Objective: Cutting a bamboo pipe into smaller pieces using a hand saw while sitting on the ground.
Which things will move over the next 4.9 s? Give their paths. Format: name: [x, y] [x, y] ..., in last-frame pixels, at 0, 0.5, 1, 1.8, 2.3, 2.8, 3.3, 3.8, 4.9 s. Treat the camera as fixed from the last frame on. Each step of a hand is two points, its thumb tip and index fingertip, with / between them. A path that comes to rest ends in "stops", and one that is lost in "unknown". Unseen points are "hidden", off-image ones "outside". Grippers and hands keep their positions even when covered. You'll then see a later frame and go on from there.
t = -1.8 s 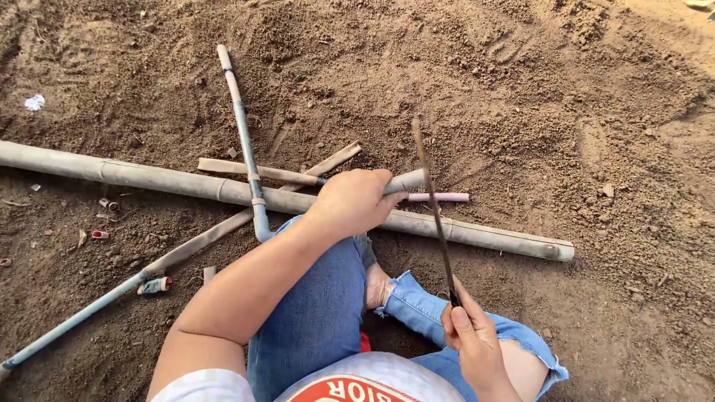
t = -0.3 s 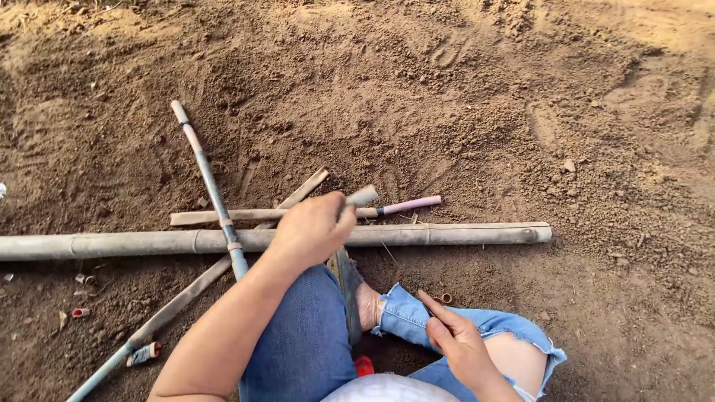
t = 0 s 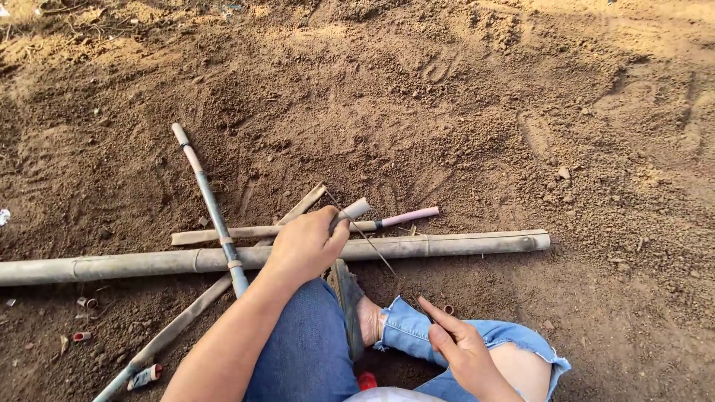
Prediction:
hacksaw blade with black grip: [377, 251] [382, 253] [384, 255] [377, 247] [391, 253] [398, 256] [388, 254] [385, 249] [385, 246]
short gray pipe piece: [344, 216] [348, 215] [345, 209] [343, 212] [350, 215] [368, 231] [367, 233] [362, 227] [376, 235]
left hand: [342, 223]/[333, 230] [347, 222]/[339, 229] [340, 215]/[339, 222] [339, 221]/[337, 226] [348, 223]/[344, 230] [368, 239]/[357, 245] [368, 243]/[357, 242] [357, 237]/[352, 240] [376, 248]/[369, 238]
right hand: [430, 329]/[420, 301] [434, 329]/[422, 304] [436, 327]/[423, 302] [435, 324]/[423, 298] [441, 321]/[430, 293] [436, 320]/[428, 293] [428, 322]/[420, 293] [430, 320]/[421, 292] [423, 316]/[414, 287]

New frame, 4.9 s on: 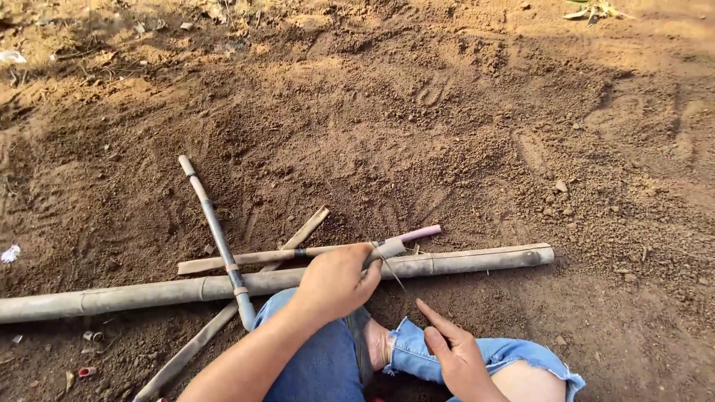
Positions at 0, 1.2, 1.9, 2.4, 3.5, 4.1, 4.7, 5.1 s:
hacksaw blade with black grip: [387, 265] [383, 258] [380, 262] [379, 264] [373, 259] stops
short gray pipe piece: [375, 254] [366, 245] [363, 244] [359, 241] [359, 242] [370, 249] [367, 248] [363, 246]
left hand: [377, 265]/[369, 257] [365, 254]/[354, 257] [358, 252]/[353, 261] [355, 252]/[348, 256] [353, 250]/[347, 263] [365, 257]/[356, 265] [361, 258]/[354, 268] [360, 255]/[353, 264]

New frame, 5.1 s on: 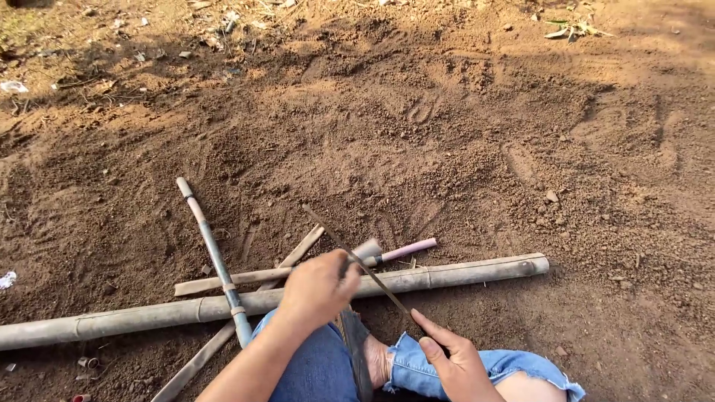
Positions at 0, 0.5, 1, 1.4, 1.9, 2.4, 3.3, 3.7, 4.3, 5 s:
hacksaw blade with black grip: [366, 270] [369, 273] [370, 265] [371, 259] [375, 265] [374, 266] [386, 257] [405, 231] [425, 217] [408, 215]
short gray pipe piece: [355, 257] [349, 253] [369, 262] [372, 262] [374, 265] [374, 269] [375, 256] [398, 243] [415, 224] [400, 222]
left hand: [352, 265]/[346, 275] [346, 265]/[341, 268] [368, 275]/[356, 278] [373, 271]/[361, 272] [374, 275]/[364, 278] [367, 286]/[365, 278] [373, 268]/[365, 260] [399, 249]/[388, 246] [416, 226]/[401, 230] [398, 222]/[384, 231]
right hand: [422, 342]/[414, 317] [422, 344]/[412, 319] [421, 338]/[412, 312] [420, 334]/[411, 306] [421, 337]/[412, 311] [423, 337]/[414, 311] [429, 325]/[420, 290] [444, 317]/[442, 273] [461, 296]/[451, 249] [441, 295]/[436, 253]

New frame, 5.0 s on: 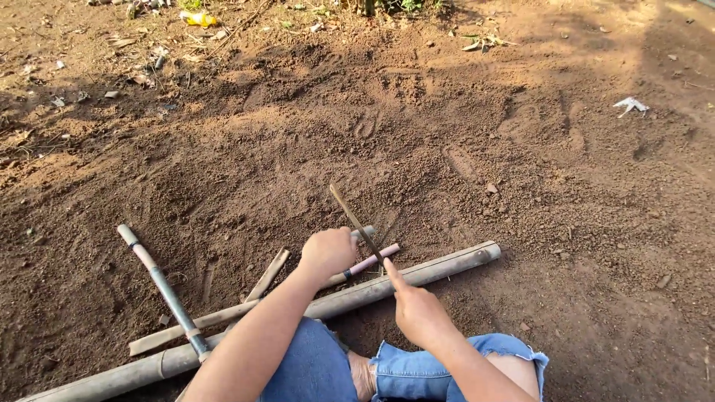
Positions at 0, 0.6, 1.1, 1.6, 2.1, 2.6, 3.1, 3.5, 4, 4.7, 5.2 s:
short gray pipe piece: [354, 236] [369, 243] [355, 240] [352, 241] [365, 247] [364, 241] [346, 228] [349, 233] [345, 230] [353, 226] [350, 221]
left hand: [352, 236]/[341, 246] [365, 246]/[354, 252] [354, 241]/[343, 254] [349, 243]/[340, 255] [359, 253]/[346, 261] [361, 244]/[348, 250] [343, 231]/[333, 240] [345, 236]/[337, 248] [344, 232]/[333, 244] [352, 226]/[340, 241] [347, 223]/[336, 234]

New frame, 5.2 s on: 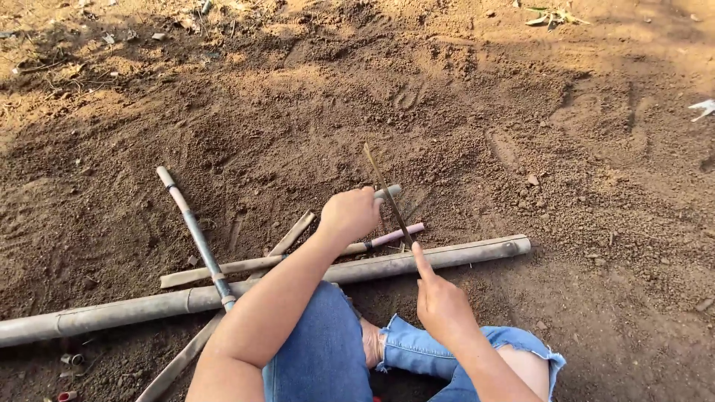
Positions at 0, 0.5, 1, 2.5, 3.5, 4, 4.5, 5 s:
hacksaw blade with black grip: [390, 198] [412, 185] [406, 195] [384, 204] [386, 198] [380, 202] stops
left hand: [376, 197]/[363, 207] [380, 191]/[368, 200] [380, 194]/[368, 199] [367, 204]/[354, 212] [378, 213]/[363, 218] [374, 203]/[354, 214] [366, 200]/[353, 210] [373, 208]/[358, 216]
right hand: [421, 286]/[420, 243] [435, 275]/[439, 234] [436, 278]/[435, 240] [409, 294]/[414, 250] [404, 288]/[413, 240] [400, 293]/[410, 246] [399, 305]/[410, 253] [402, 298]/[414, 249]

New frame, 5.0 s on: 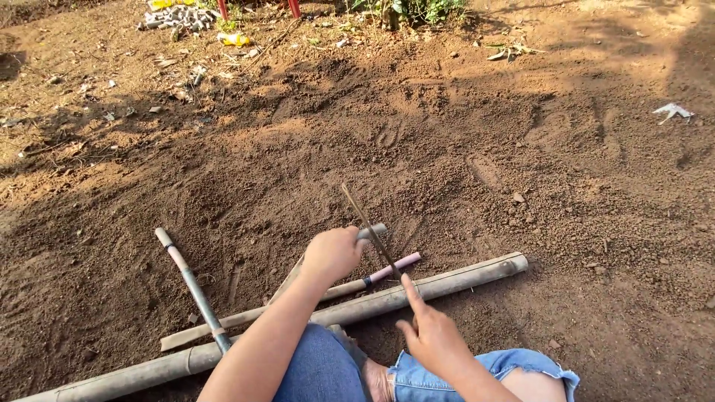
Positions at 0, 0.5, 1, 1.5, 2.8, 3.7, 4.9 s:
short gray pipe piece: [363, 234] [368, 236] [372, 240] [359, 233] [378, 249] [373, 242] [367, 243]
left hand: [363, 237]/[350, 247] [368, 241]/[354, 248] [369, 245]/[360, 251] [356, 238]/[346, 247] [375, 253]/[364, 255] [369, 245]/[360, 256] [363, 248]/[354, 253]

